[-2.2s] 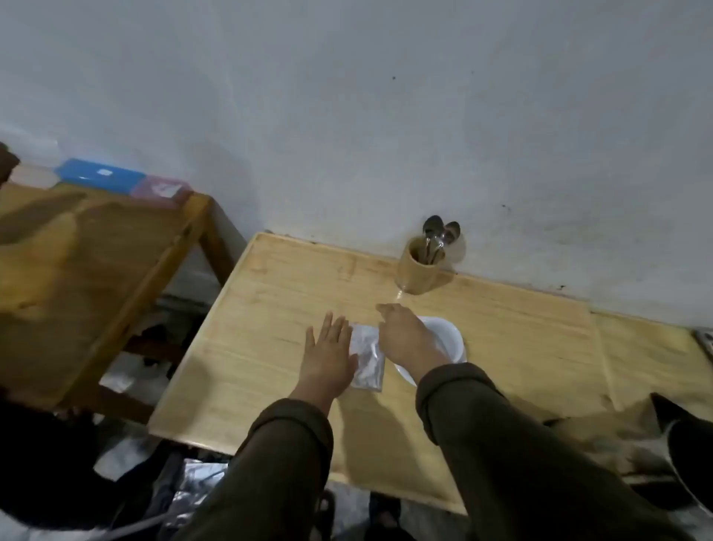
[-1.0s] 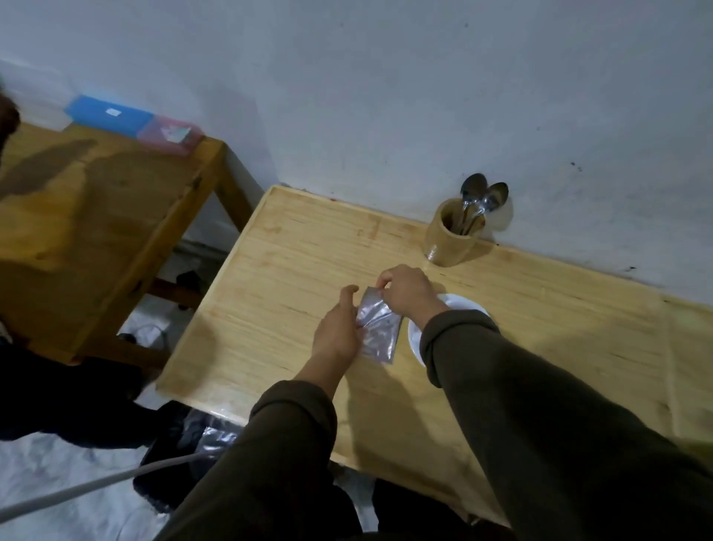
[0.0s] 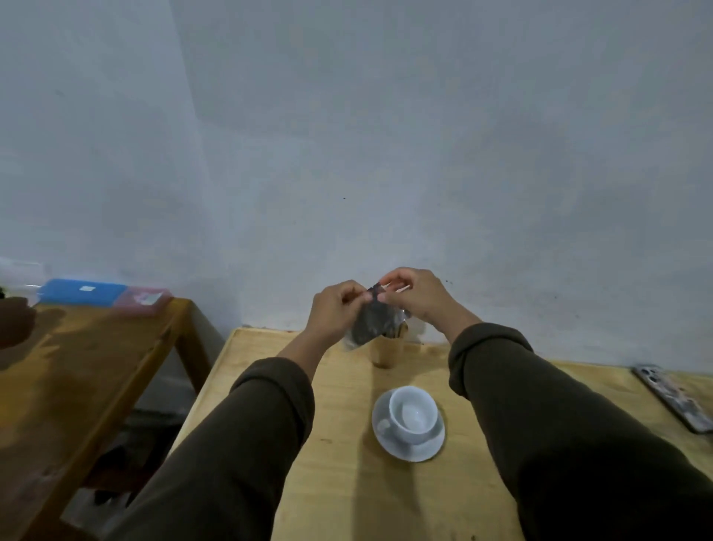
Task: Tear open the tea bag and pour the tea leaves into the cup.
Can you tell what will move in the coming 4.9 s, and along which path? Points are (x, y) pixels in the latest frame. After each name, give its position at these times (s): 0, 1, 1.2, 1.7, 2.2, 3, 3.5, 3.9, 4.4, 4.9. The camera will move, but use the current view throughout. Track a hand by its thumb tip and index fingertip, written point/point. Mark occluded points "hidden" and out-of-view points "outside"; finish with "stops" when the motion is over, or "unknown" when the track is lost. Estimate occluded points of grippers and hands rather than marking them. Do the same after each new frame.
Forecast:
silver foil tea sachet: (373, 318) (376, 321) (366, 319) (361, 323) (379, 356) (412, 415) (426, 382) (422, 389) (421, 386) (418, 392)
left hand: (367, 295)/(370, 299) (373, 281)/(384, 292) (360, 277)/(373, 287) (344, 286)/(354, 292) (374, 322)/(382, 334) (407, 388)/(393, 397) (397, 330)/(409, 365) (417, 362)/(409, 375) (412, 361)/(406, 375) (411, 364)/(410, 376)
right hand: (378, 298)/(379, 287) (379, 282)/(381, 285) (373, 292)/(373, 293) (393, 313)/(395, 314) (409, 352)/(401, 342) (431, 421)/(418, 402) (428, 404)/(437, 421) (421, 405)/(427, 412) (426, 389)/(438, 401) (420, 392)/(436, 400)

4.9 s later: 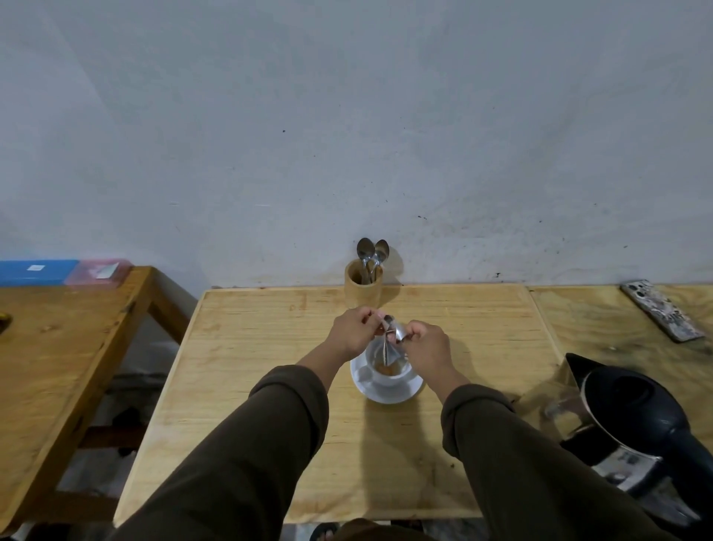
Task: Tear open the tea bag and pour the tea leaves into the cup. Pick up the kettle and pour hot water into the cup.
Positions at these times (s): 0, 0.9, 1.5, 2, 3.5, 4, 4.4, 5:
silver foil tea sachet: (390, 339) (397, 340) (393, 352) (348, 360) (315, 375) stops
steel electric kettle with black handle: (610, 438) (610, 438) (610, 438) (610, 438) (610, 438) (604, 450) (597, 450) (498, 406)
left hand: (382, 312)/(382, 324) (373, 331)/(376, 332) (374, 342)/(372, 349) (321, 374)/(325, 367) (435, 476)/(421, 464) (434, 477)/(419, 457) (429, 469)/(414, 456) (363, 390)/(362, 407)
right hand: (394, 338)/(408, 346) (419, 320)/(425, 333) (409, 370)/(402, 370) (362, 370)/(354, 359) (590, 457)/(584, 427) (688, 496)/(702, 480) (695, 497)/(693, 476) (582, 399)/(568, 370)

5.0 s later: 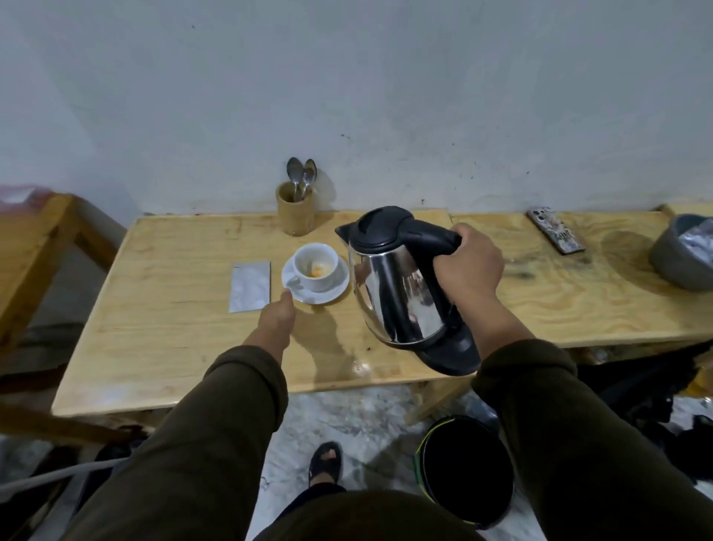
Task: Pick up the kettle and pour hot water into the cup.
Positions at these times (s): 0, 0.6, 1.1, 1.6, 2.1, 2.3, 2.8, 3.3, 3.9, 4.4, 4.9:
steel electric kettle with black handle: (396, 281) (383, 287) (385, 289) (390, 290) (391, 292) (391, 291) (390, 292) (389, 293) (392, 290) (443, 285) (475, 299)
left hand: (289, 289)/(292, 308) (293, 268)/(288, 286) (298, 271)/(289, 285) (300, 271)/(290, 284) (298, 270)/(288, 284) (299, 270)/(288, 283) (299, 270)/(288, 283) (300, 270)/(290, 283) (284, 269)/(288, 288) (328, 316)/(319, 317) (369, 362)/(343, 325)
right hand: (449, 258)/(442, 238) (411, 240)/(403, 229) (402, 236)/(396, 226) (403, 229)/(396, 217) (401, 230)/(398, 220) (401, 231)/(396, 220) (399, 230)/(396, 221) (400, 229)/(395, 220) (430, 248)/(422, 238) (503, 289)/(502, 273) (539, 320)/(541, 308)

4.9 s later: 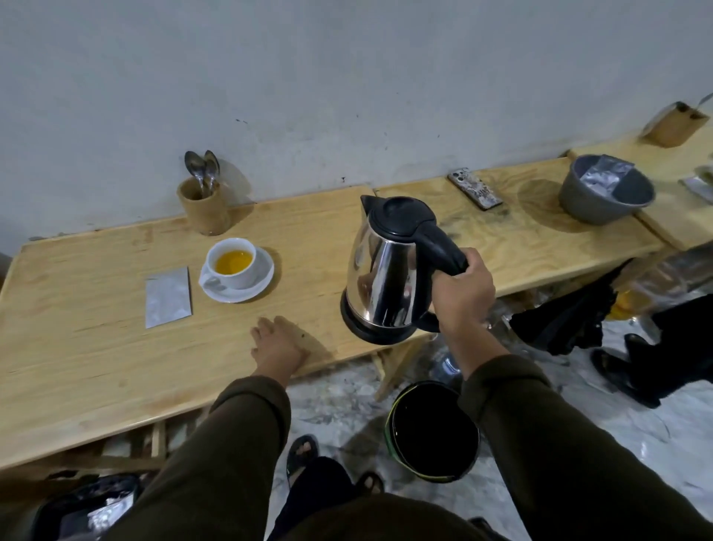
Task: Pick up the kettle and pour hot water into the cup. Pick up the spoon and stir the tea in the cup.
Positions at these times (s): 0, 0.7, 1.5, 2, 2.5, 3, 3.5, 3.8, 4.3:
metal spoon: (209, 182) (209, 182) (209, 182) (209, 182) (213, 179) (223, 146) (256, 246) (249, 260) (228, 245)
left hand: (305, 349)/(274, 317) (304, 345)/(276, 329) (202, 269)/(214, 289) (198, 269)/(215, 294) (204, 270)/(212, 287) (207, 270)/(214, 292) stops
right hand: (444, 274)/(443, 262) (416, 276)/(439, 252) (226, 209)/(234, 200) (215, 174)/(228, 181) (216, 162)/(217, 168) (231, 120)/(227, 120) (240, 246)/(246, 248) (244, 254)/(247, 246) (225, 223)/(223, 226)

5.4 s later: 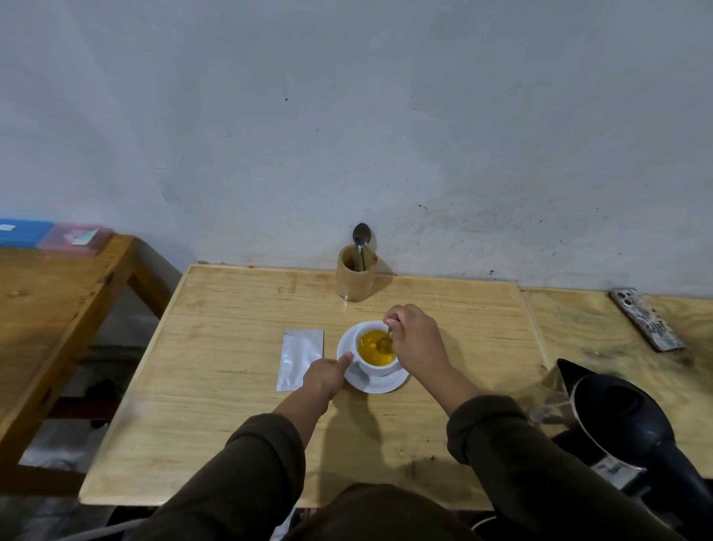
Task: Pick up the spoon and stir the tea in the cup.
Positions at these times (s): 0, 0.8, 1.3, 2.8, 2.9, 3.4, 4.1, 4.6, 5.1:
right hand: (393, 316)/(386, 320) (382, 319)/(375, 322) (381, 316)/(375, 319) (383, 317)/(375, 320) (381, 319)/(375, 325) (383, 320)/(376, 326) (388, 315)/(381, 322) (389, 317)/(384, 323) (388, 330)/(383, 332)

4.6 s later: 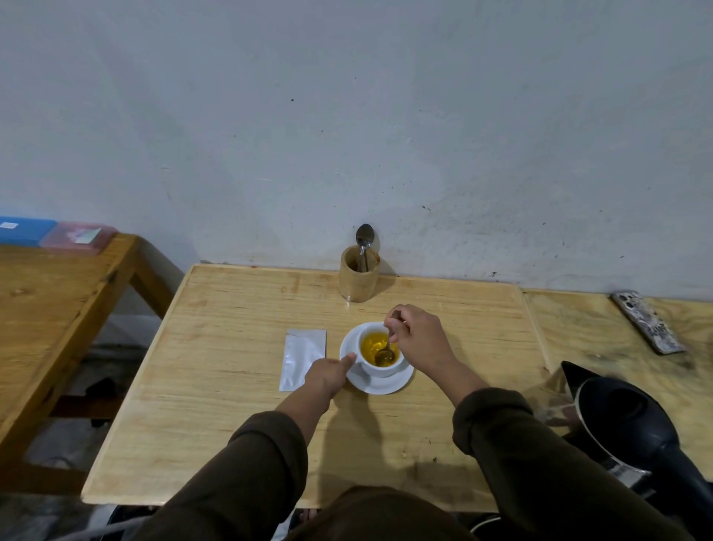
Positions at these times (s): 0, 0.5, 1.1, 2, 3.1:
metal spoon: (389, 344) (385, 347) (403, 387) (434, 382) (431, 383)
left hand: (354, 352)/(346, 368) (353, 351)/(346, 370) (356, 350)/(347, 370) (351, 378)/(334, 365) (358, 382)/(336, 364)
right hand: (392, 318)/(387, 324) (391, 332)/(387, 333) (405, 401)/(406, 421) (434, 412)/(434, 407) (433, 407)/(436, 411)

